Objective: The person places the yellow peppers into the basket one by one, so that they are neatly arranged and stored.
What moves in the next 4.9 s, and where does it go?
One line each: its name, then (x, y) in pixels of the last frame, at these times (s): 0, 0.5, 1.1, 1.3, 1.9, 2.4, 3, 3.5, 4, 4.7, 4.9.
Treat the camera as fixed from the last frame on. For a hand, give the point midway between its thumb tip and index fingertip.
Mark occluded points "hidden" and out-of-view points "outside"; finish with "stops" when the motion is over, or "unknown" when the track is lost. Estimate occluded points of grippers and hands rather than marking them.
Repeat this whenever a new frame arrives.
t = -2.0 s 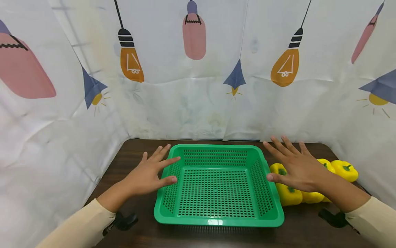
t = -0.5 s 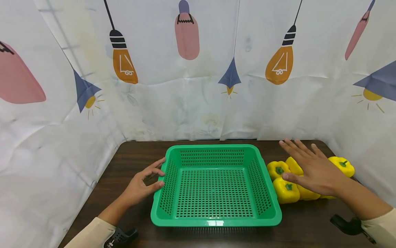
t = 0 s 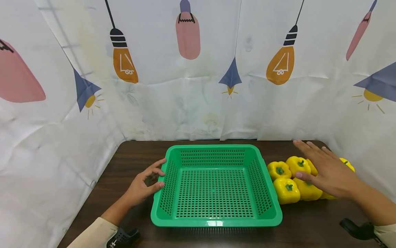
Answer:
yellow bell pepper: (329, 195) (329, 195) (329, 195) (329, 195) (329, 195) (329, 195) (329, 195) (327, 186) (328, 186) (333, 183) (335, 182)
right hand: (292, 158) (306, 156) (316, 160) (319, 163) (329, 170) (331, 178) (329, 184) (329, 184) (330, 185) (336, 181) (339, 179)

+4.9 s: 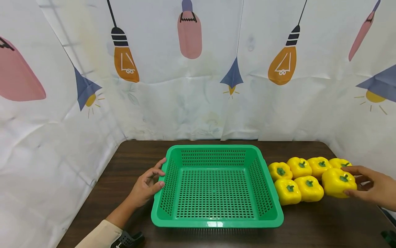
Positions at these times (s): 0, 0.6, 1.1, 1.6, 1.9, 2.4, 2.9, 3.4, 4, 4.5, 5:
yellow bell pepper: (338, 183) (339, 174) (335, 169) (328, 165) (324, 163) (319, 161) (310, 156) (301, 153) (291, 152) (282, 151) (274, 151)
right hand: (341, 181) (341, 174) (335, 168) (329, 162) (326, 160) (320, 158) (311, 155) (301, 152) (291, 151) (282, 150) (273, 150)

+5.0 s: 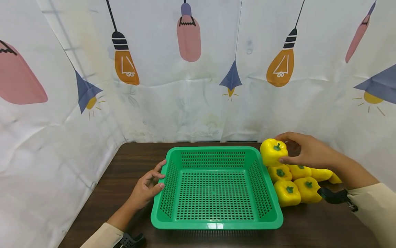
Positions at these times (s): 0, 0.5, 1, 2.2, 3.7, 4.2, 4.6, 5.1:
yellow bell pepper: (273, 152) (267, 152) (262, 151) (250, 151) (234, 151) (228, 150) (224, 151) (218, 152)
right hand: (272, 151) (265, 151) (260, 150) (246, 150) (229, 149) (224, 149) (220, 149) (214, 151)

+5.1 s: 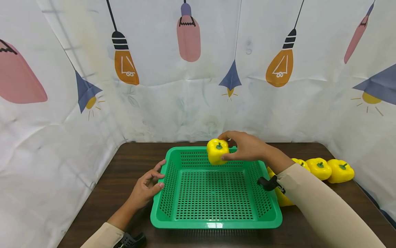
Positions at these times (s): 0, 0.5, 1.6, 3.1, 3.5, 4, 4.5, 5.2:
yellow bell pepper: (218, 152) (214, 153) (204, 157) (193, 162) (190, 163) (187, 166) (185, 167) (184, 169)
right hand: (214, 151) (209, 152) (199, 156) (188, 162) (185, 162) (182, 165) (180, 165) (178, 168)

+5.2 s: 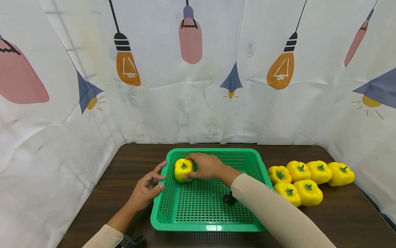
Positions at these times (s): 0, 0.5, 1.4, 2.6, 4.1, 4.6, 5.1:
right hand: (179, 169) (178, 168) (199, 159) (224, 155) (259, 159) (271, 162) (282, 164)

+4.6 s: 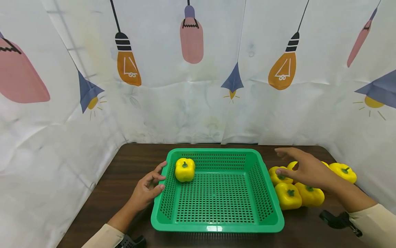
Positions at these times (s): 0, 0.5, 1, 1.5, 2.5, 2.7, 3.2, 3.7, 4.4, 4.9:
yellow bell pepper: (310, 195) (310, 195) (310, 195) (310, 195) (310, 195) (310, 195) (310, 193) (310, 193) (314, 184) (310, 176)
right hand: (272, 163) (284, 165) (295, 172) (302, 178) (308, 191) (309, 193) (310, 194) (310, 195) (317, 185) (312, 175)

